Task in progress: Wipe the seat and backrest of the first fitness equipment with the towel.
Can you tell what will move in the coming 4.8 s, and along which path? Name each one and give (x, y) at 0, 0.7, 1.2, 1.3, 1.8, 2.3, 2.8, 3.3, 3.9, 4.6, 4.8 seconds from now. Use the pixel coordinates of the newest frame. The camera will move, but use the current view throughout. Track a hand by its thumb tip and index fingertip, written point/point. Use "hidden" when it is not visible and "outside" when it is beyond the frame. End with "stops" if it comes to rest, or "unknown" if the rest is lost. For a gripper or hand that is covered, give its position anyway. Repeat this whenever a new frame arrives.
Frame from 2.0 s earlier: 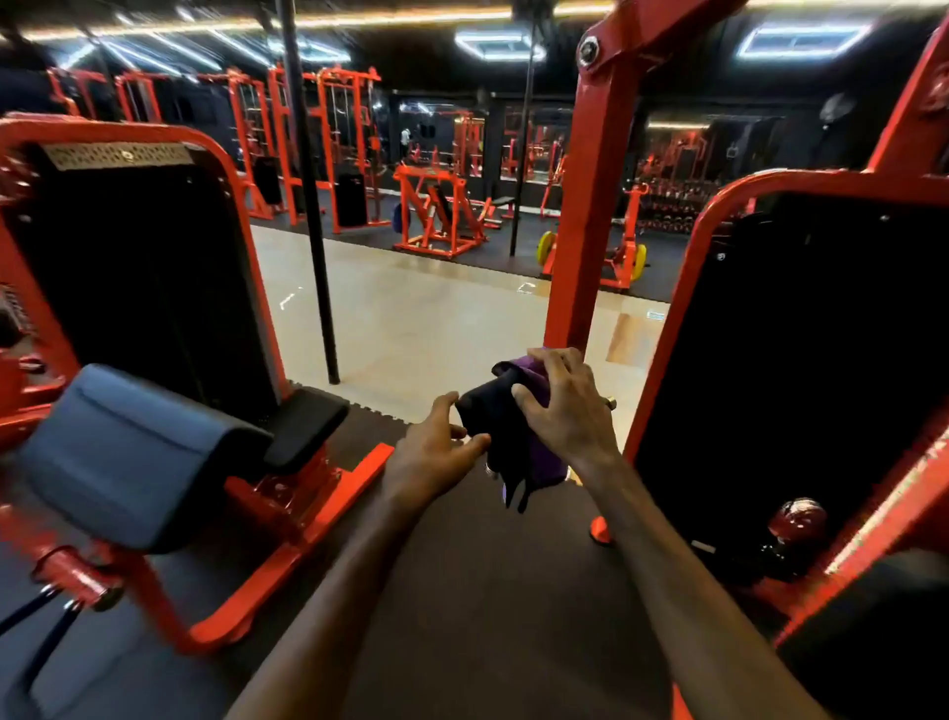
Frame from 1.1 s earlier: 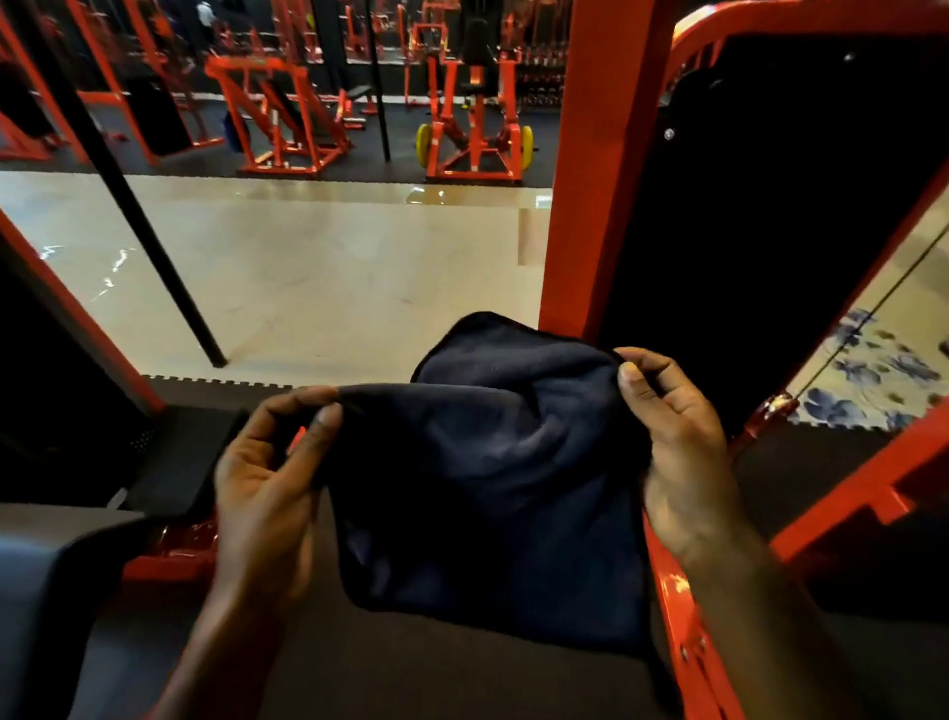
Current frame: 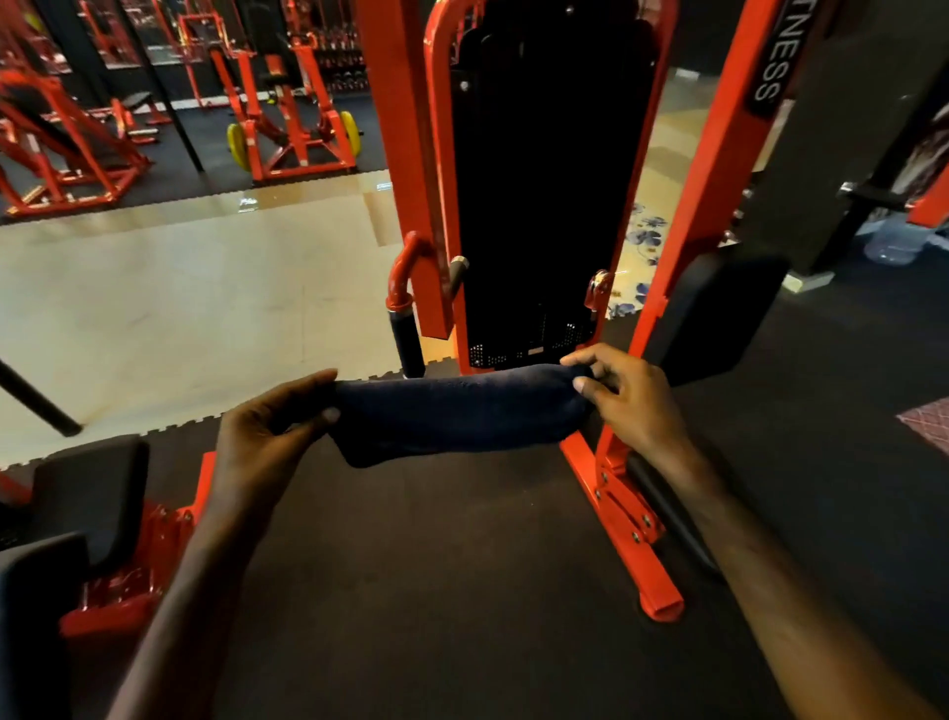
dark navy and purple towel: (457, 414) (719, 452) (888, 521) (903, 537) (863, 472) (823, 518) (760, 528) (766, 532) (747, 513) (745, 500) (749, 508)
left hand: (336, 419)/(332, 376) (579, 448)/(574, 434) (834, 478)/(832, 468) (856, 471)/(849, 449) (829, 460)/(822, 452) (772, 528)/(760, 525) (723, 554)/(707, 542) (712, 546)/(685, 536) (698, 533)/(672, 525) stops
right hand: (579, 382)/(564, 364) (879, 437)/(868, 424) (879, 452)/(879, 445) (870, 461)/(861, 446) (875, 461)/(853, 437) (824, 496)/(814, 487) (769, 565)/(734, 526) (765, 564)/(739, 524) (742, 540)/(723, 505) (749, 525)/(737, 490) (743, 533)/(725, 500)

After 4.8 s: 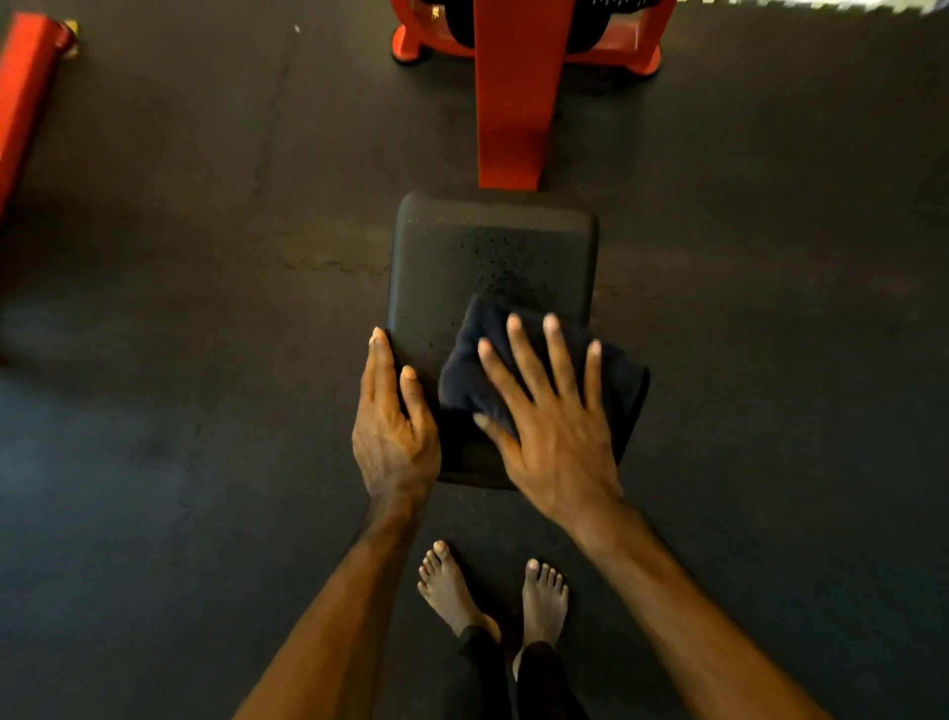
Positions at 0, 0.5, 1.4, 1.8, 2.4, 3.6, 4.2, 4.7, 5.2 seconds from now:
dark navy and purple towel: (537, 379) (545, 363) (549, 288) (547, 261) (550, 203) (451, 255) (480, 251) (449, 245) (392, 319)
left hand: (404, 372)/(376, 335) (405, 372)/(377, 331) (408, 372)/(380, 330) (408, 373)/(381, 328) (405, 371)/(380, 328) (403, 371)/(380, 331) (401, 369)/(375, 329) (398, 374)/(372, 341) (375, 446)/(369, 423)
right hand: (486, 414)/(499, 344) (510, 402)/(530, 331) (521, 340)/(543, 272) (502, 308)/(522, 237) (491, 203)/(537, 168) (418, 320)/(394, 255) (428, 294)/(424, 223) (391, 299)/(389, 232) (366, 386)/(332, 328)

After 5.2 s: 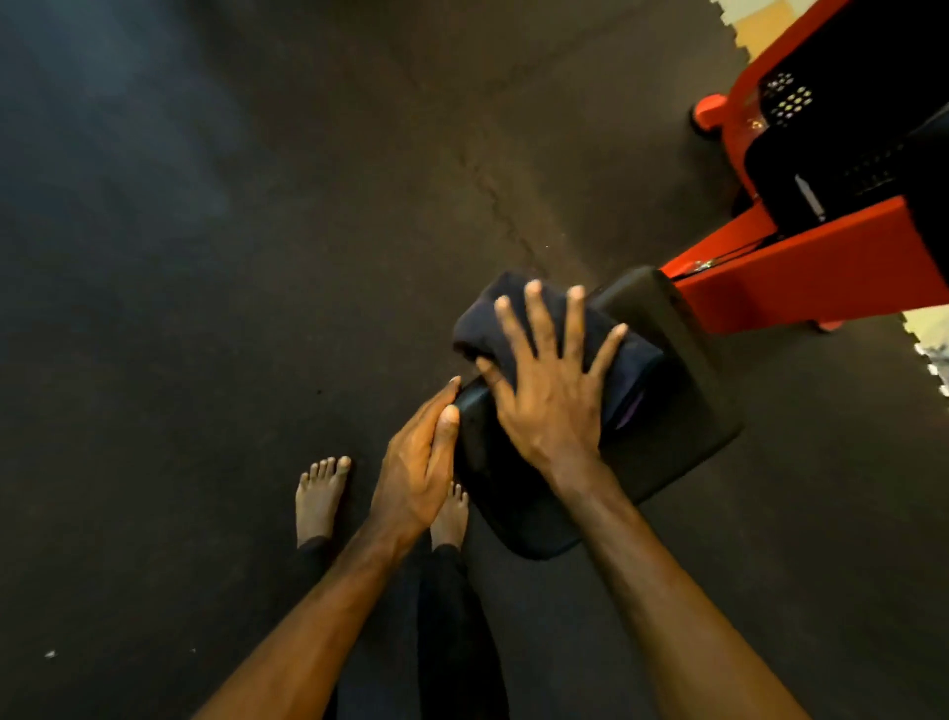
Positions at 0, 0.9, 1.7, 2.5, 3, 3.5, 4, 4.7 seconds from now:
dark navy and purple towel: (558, 347) (504, 368) (605, 289) (709, 327) (704, 331) (732, 396) (710, 461) (597, 533)
left hand: (450, 413)/(454, 386) (440, 442)/(450, 428) (505, 370)/(503, 354) (590, 317)/(583, 286) (597, 322)/(591, 287) (603, 322)/(594, 289) (600, 336)/(594, 296) (569, 356)/(573, 313)
right hand: (487, 366)/(511, 302) (452, 400)/(461, 370) (550, 310)/(556, 294) (688, 281)/(683, 281) (696, 303)/(693, 296) (748, 377)/(755, 374) (732, 441)/(721, 451) (586, 528)/(611, 543)

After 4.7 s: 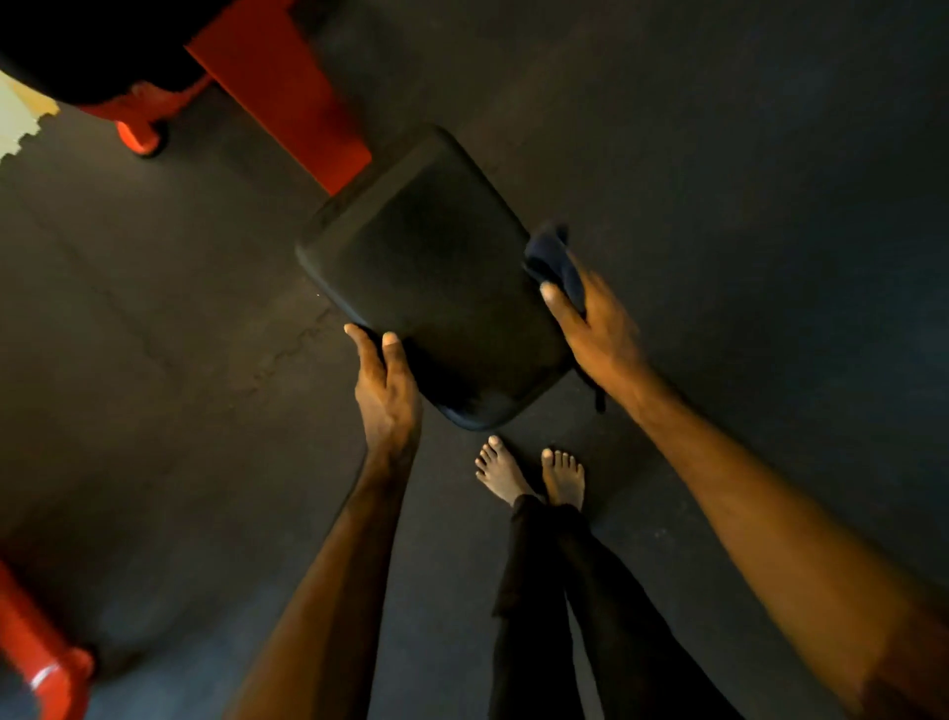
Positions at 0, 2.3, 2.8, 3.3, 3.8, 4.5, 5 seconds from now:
dark navy and purple towel: (555, 279) hidden hidden hidden outside outside outside

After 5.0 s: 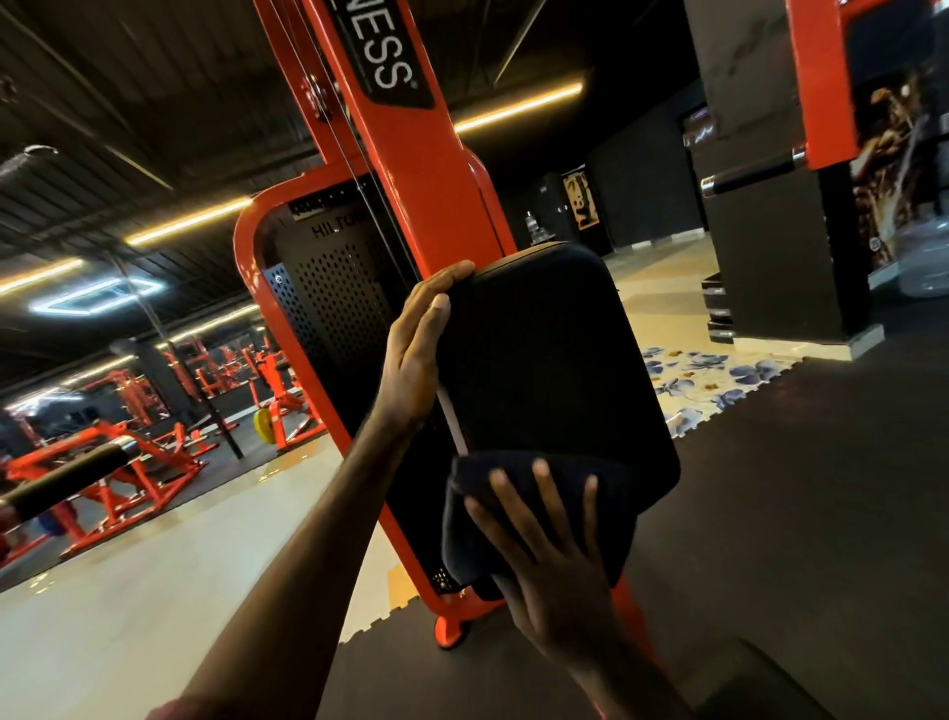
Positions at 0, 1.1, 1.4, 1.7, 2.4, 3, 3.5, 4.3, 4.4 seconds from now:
dark navy and purple towel: (534, 517) (574, 513) (623, 468) (660, 451) (670, 426) (644, 333) (619, 297) (486, 254) (505, 245)
left hand: (445, 303)/(469, 278) (441, 303)/(463, 282) (441, 304)/(463, 283) (440, 302)/(461, 281) (443, 303)/(466, 281) (440, 300)/(463, 276) (439, 300)/(461, 274) (439, 299)/(450, 276) (440, 299)/(446, 276)
right hand: (489, 549)/(486, 483) (530, 533)/(563, 472) (579, 476)/(635, 435) (643, 466)/(693, 440) (657, 411)/(641, 413) (629, 306)/(622, 308) (604, 259)/(595, 293) (474, 255)/(493, 260) (485, 241)/(512, 255)

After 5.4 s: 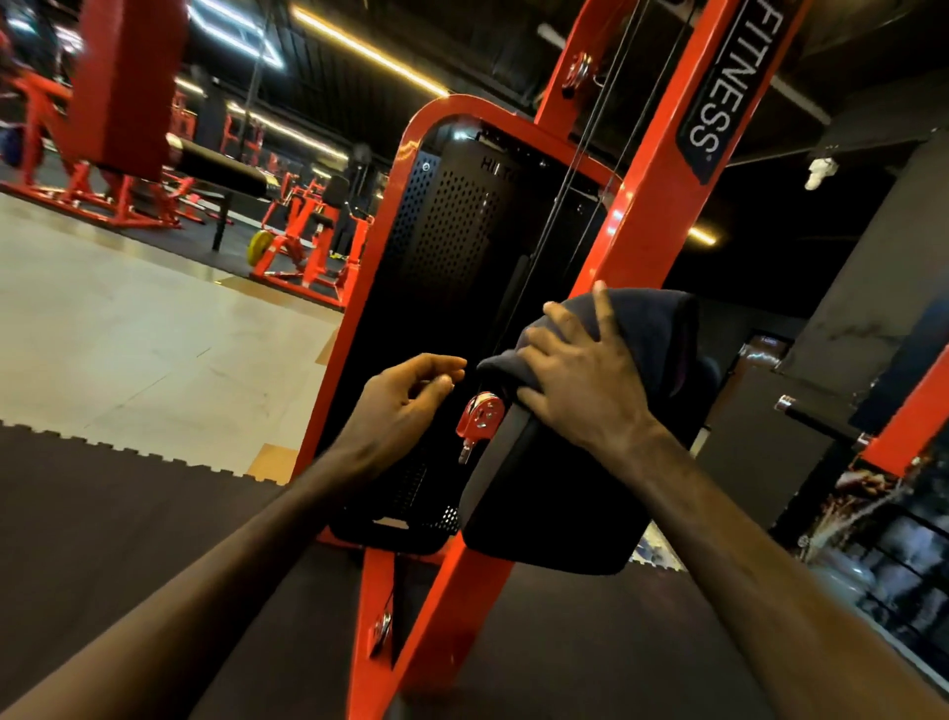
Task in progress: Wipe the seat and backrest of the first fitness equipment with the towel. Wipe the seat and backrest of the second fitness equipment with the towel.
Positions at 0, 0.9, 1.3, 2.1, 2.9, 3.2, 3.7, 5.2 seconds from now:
dark navy and purple towel: (623, 341) (504, 511) (539, 534) (608, 577) (727, 606) outside hidden hidden
left hand: (444, 380)/(461, 361) (541, 375)/(540, 335) (560, 384)/(551, 328) (561, 386)/(557, 328) (550, 386)/(542, 345) outside/(676, 640) unknown
right hand: (518, 400)/(531, 362) (462, 566)/(475, 546) unknown

